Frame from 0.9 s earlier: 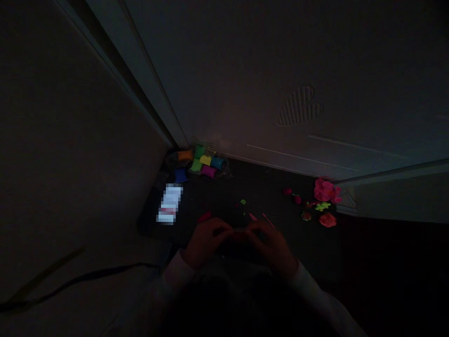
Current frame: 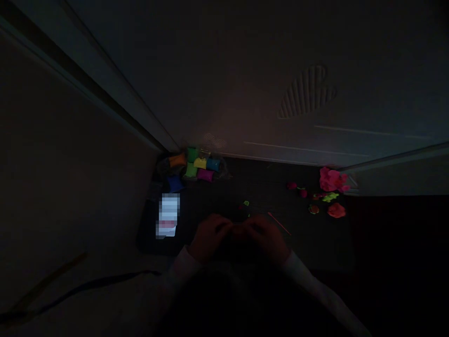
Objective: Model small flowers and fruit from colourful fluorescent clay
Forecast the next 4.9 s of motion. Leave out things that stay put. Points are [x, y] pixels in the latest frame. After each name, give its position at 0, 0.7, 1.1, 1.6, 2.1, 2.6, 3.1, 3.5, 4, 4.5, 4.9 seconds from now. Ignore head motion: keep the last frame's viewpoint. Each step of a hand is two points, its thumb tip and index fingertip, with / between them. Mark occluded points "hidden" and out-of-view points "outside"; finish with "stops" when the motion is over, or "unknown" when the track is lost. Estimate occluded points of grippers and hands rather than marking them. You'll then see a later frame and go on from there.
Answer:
small bag of orange-red clay: [238, 232] [255, 179] stops
larger scrap of green clay: [246, 203] [246, 203] [246, 201] [243, 217] [243, 223] [237, 221] [228, 193] hidden hidden hidden hidden
left hand: [231, 224]/[233, 226] [221, 216]/[223, 215] [223, 214]/[225, 214] [242, 221]/[243, 213] [243, 228]/[239, 219] [235, 222]/[233, 215] [232, 195]/[231, 190] unknown

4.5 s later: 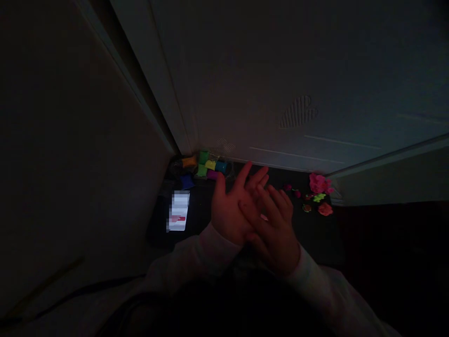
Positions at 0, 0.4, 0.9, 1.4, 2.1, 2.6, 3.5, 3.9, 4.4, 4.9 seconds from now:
left hand: [220, 171]/[251, 162] [222, 169]/[251, 161] [227, 168]/[257, 161] [230, 171]/[259, 165] [215, 182]/[232, 175] [212, 188]/[220, 184] [211, 189]/[219, 186] [211, 188]/[219, 186] [222, 191]/[223, 186] [265, 261]/[273, 255]
right hand: [247, 242]/[240, 210] [250, 248]/[241, 211] [254, 250]/[245, 208] [257, 241]/[247, 210] [256, 223]/[253, 218] [248, 225]/[244, 223] [245, 235]/[243, 225] stops

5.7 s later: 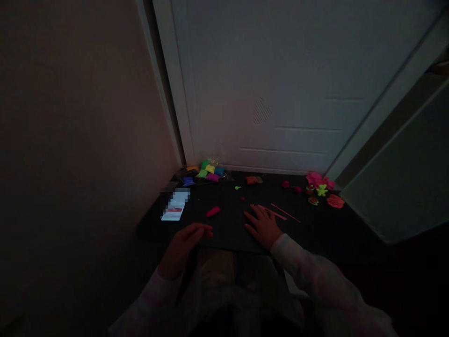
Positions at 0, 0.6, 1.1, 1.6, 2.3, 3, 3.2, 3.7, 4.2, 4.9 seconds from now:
left hand: [205, 227]/[211, 228] [227, 187]/[231, 188] [235, 195]/[240, 193] [234, 204]/[238, 202] stops

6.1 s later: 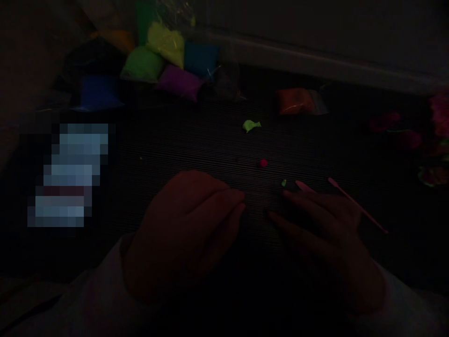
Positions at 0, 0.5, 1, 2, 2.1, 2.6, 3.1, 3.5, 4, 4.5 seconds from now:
tiny green clay leaf: [249, 209] [249, 209] [299, 227] [259, 187] [259, 187] [264, 200] [265, 206] [271, 210] [271, 227] hidden
small red clay ball: [263, 163] [263, 163] [263, 163] [266, 164] [266, 163] [275, 198] [276, 199] [280, 201] [280, 203] [285, 192]
left hand: [237, 211]/[243, 203] [242, 216]/[249, 205] [273, 225]/[274, 221] [256, 184]/[249, 169] [254, 185]/[250, 170] [265, 194]/[263, 181] [264, 197]/[261, 171] [265, 205]/[262, 176] [270, 202]/[263, 195] [278, 211]/[277, 189]
right hand: [290, 230]/[272, 218] [302, 231]/[296, 216] [294, 227]/[289, 221] [266, 168]/[261, 158] [266, 171]/[260, 164] [274, 203]/[266, 190] [277, 203]/[267, 190] [277, 205]/[269, 191] [276, 206]/[270, 195] [277, 199]/[274, 191]

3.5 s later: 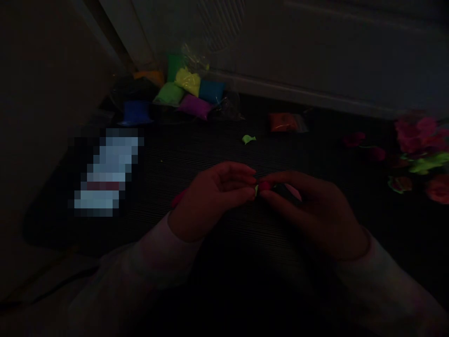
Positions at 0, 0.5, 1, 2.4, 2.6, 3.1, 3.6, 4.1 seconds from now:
tiny green clay leaf: [256, 189] [255, 194] [258, 188] [257, 188] [258, 187] [266, 181] [266, 181] [261, 181]
small red clay ball: [265, 187] [264, 188] [267, 181] [266, 189] [265, 188] [273, 184] [276, 184] [272, 187]
left hand: [256, 195]/[254, 174] [259, 191]/[255, 186] [264, 196]/[264, 181] [258, 194]/[256, 177] [259, 193]/[257, 178] [261, 188]/[253, 175] [268, 189]/[261, 180] [266, 189]/[260, 175]
right hand: [266, 196]/[260, 186] [264, 196]/[260, 188] [265, 191]/[264, 186] [265, 199]/[261, 191] [264, 200]/[261, 192] [269, 195]/[265, 188] [271, 193]/[265, 187] [322, 169]/[309, 159]

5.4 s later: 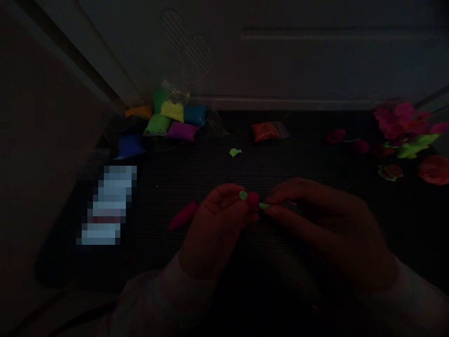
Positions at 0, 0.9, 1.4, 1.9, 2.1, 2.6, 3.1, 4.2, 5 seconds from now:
tiny green clay leaf: [243, 196] [246, 201] [245, 198] [253, 202] [256, 201] [259, 202] [259, 203] [252, 200] [264, 209]
tiny green clay leaf: [264, 205] [264, 205] [264, 207] [266, 203] [266, 203] [266, 207] [266, 209] [259, 205] [263, 219]
small red clay ball: [253, 199] [257, 204] [255, 202] [260, 211] [259, 212] [259, 214] [258, 214] [255, 212] [266, 215]
left hand: [247, 201]/[241, 190] [255, 209]/[246, 195] [252, 206]/[243, 197] [254, 211]/[250, 203] [256, 216]/[252, 202] [258, 217]/[254, 205] [257, 217]/[254, 206] [253, 215]/[243, 191] [251, 230]/[255, 210]
right hand: [268, 212]/[267, 208] [266, 215]/[260, 201] [267, 212]/[264, 209] [272, 209]/[270, 205] [274, 212]/[268, 207] [277, 217]/[265, 211] [276, 218]/[265, 214] [272, 214]/[265, 203] [266, 225]/[265, 214]

